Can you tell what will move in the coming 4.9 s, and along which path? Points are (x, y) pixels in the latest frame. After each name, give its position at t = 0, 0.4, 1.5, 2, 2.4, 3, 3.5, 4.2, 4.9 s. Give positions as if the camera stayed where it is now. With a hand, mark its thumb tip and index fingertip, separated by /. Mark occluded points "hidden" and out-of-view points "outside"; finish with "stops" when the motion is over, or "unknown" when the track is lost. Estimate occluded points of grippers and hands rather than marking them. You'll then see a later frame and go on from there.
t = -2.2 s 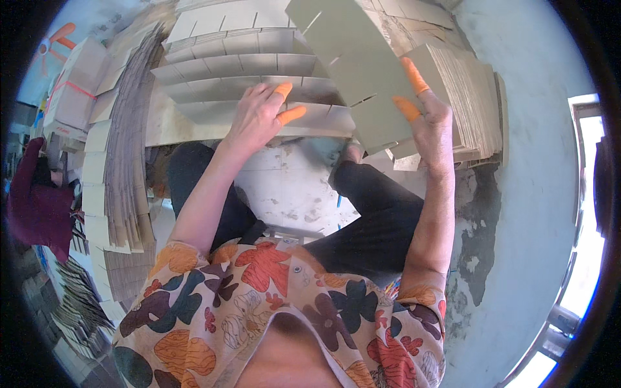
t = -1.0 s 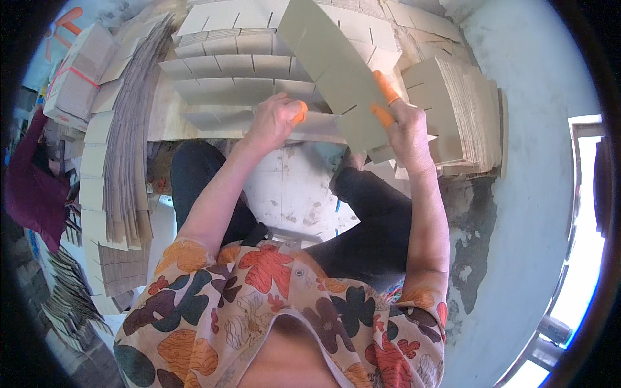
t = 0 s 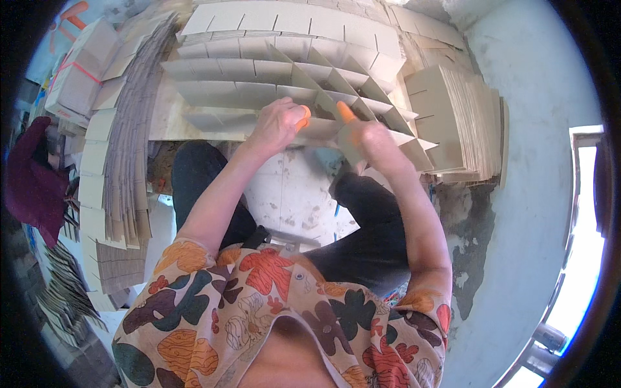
slotted cardboard strip: hidden (433, 103) (321, 69) (295, 75) (287, 78) (279, 95) stops
slotted cardboard strip: hidden hidden hidden hidden hidden (433, 109) (433, 109) (467, 51) (251, 71)
cardboard divider grid: (296, 99) (305, 98) (291, 97) (285, 100) (283, 97) (288, 99) (305, 100) (300, 100) (279, 101)
left hand: (305, 122)/(304, 117) (302, 131)/(299, 109) (272, 123)/(269, 114) (275, 121)/(273, 114) (275, 121)/(274, 114) (276, 124)/(275, 116) (255, 123)/(253, 97) (236, 120)/(231, 102) (236, 118)/(232, 115)
right hand: (353, 137)/(345, 106) (447, 120)/(461, 111) (368, 101)/(372, 60) (332, 104)/(328, 67) (330, 110)/(327, 86) (309, 120)/(307, 109) (448, 141)/(463, 133) (478, 95)/(496, 76) (295, 89)/(283, 59)

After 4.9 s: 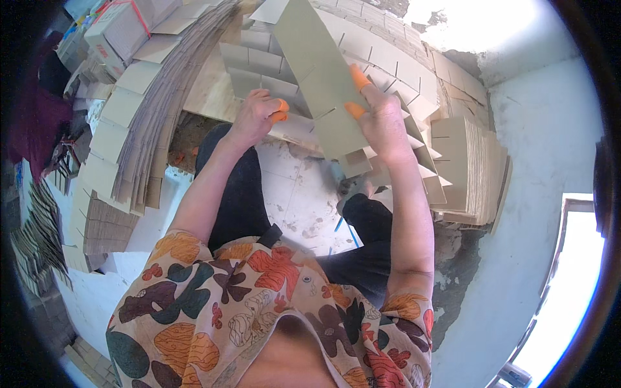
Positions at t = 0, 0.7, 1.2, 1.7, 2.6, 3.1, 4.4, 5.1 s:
slotted cardboard strip: (320, 78) (305, 89) (299, 100) (298, 101) (298, 101) (298, 101) hidden hidden
slotted cardboard strip: (448, 155) (448, 155) (448, 155) (448, 155) (501, 140) (339, 77) (275, 75) (275, 75)
cardboard divider grid: (325, 112) (331, 111) (332, 111) (348, 116) (350, 119) (326, 114) (331, 113) (331, 111)
left hand: (284, 115)/(282, 112) (286, 115)/(285, 110) (287, 121)/(287, 116) (282, 129)/(287, 102) (264, 120)/(261, 94) (258, 117)/(258, 103) (261, 116)/(260, 108) (261, 117)/(261, 108)
right hand: (355, 108)/(353, 78) (338, 119)/(332, 106) (324, 136)/(318, 117) (458, 176)/(473, 169) (494, 179)/(496, 181) (376, 118)/(394, 80) (314, 111)/(309, 73) (315, 111)/(311, 73)

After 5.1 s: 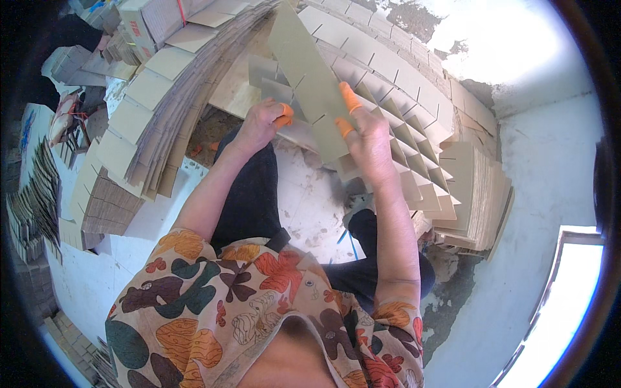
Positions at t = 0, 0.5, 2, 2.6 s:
slotted cardboard strip: (310, 84) (310, 86) (301, 97) (310, 113)
left hand: (287, 122)/(289, 114) (290, 121)/(290, 113) (292, 125)/(292, 114) (310, 124)/(323, 84)
right hand: (344, 125)/(346, 88) (344, 121)/(345, 85) (327, 130)/(320, 109) (394, 119)/(414, 106)

